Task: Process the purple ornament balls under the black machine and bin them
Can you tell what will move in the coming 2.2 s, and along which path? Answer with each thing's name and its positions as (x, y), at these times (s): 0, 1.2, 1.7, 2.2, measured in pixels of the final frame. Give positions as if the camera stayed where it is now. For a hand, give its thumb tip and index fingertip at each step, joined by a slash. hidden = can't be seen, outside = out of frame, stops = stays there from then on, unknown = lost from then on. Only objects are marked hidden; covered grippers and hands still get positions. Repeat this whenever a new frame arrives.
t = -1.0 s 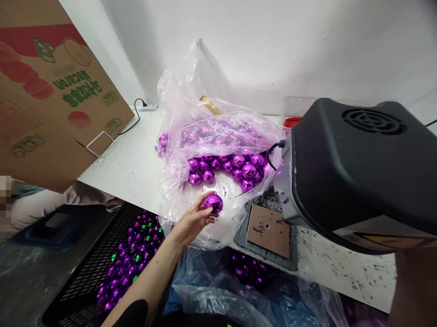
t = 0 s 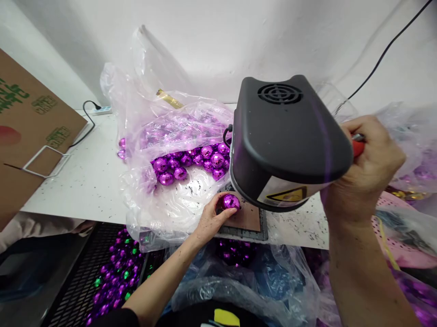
purple ornament ball: (231, 203) (241, 208) stops
red-handled machine lever: (357, 146) hidden (328, 243) (318, 241)
left hand: (235, 206)/(232, 196) (249, 214)/(249, 204) (249, 216)/(247, 200) (249, 215)/(247, 198)

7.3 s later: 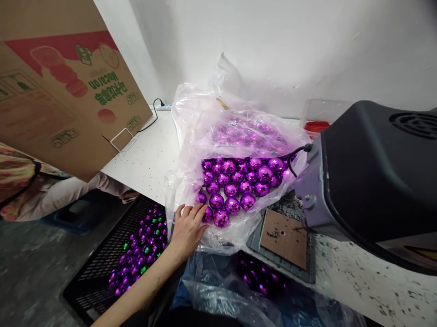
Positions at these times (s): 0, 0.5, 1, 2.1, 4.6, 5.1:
purple ornament ball: (206, 214) (205, 207) (248, 221) (281, 228) (285, 263) hidden
left hand: (204, 220)/(209, 206) (211, 213)/(209, 196) (244, 215)/(251, 208) (286, 236)/(284, 217) (290, 276)/(297, 248) (254, 203)/(250, 196)

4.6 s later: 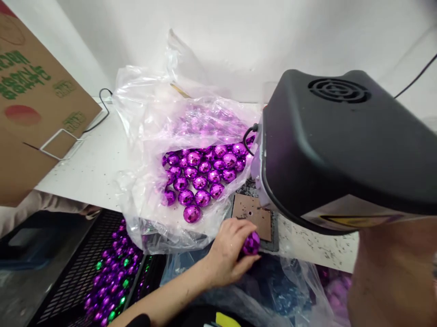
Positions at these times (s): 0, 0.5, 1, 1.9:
purple ornament ball: (216, 192) (218, 189) (220, 197) (239, 210)
left hand: (256, 252)/(259, 226) (222, 192)/(218, 186) (214, 194)/(220, 181) (246, 216)/(241, 197)

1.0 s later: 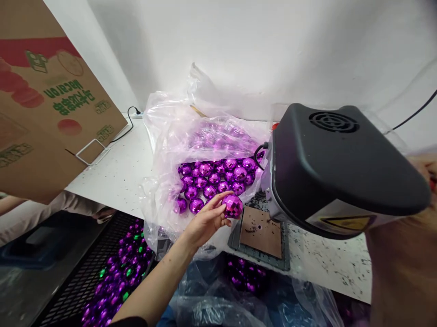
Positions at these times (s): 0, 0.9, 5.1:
purple ornament ball: (232, 207) (250, 222) hidden
purple ornament ball: (204, 221) (204, 221) (225, 227)
left hand: (227, 204)/(232, 192) (257, 229)/(252, 210) (218, 217)/(229, 219)
right hand: (390, 164)/(391, 182) (401, 157)/(381, 178) (405, 158)/(385, 177)

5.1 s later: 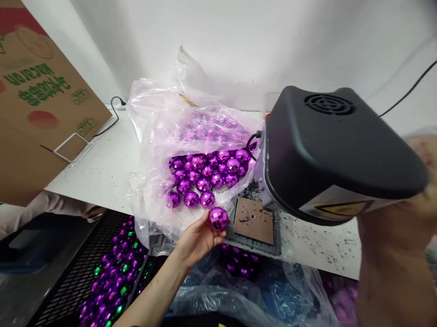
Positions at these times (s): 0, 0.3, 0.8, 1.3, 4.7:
purple ornament ball: (218, 219) (235, 215) (248, 212) (256, 216) hidden
purple ornament ball: (207, 199) (207, 199) (207, 199) (207, 199) (231, 207)
left hand: (211, 209)/(222, 211) (230, 209)/(234, 201) (250, 218)/(251, 203) (264, 224)/(263, 211) (236, 209)/(235, 196)
right hand: (395, 141)/(373, 161) (403, 137)/(366, 163) (422, 136)/(366, 162) (419, 136)/(367, 162) (406, 140)/(364, 153)

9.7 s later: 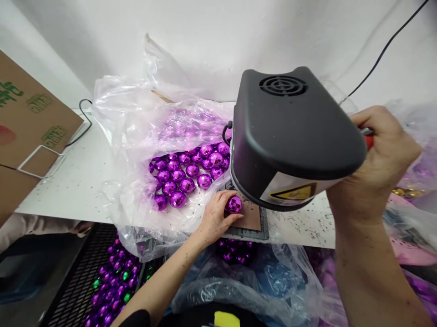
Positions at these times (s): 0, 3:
purple ornament ball: (234, 205) (235, 235)
left hand: (239, 213)/(237, 195) (244, 242)/(241, 217)

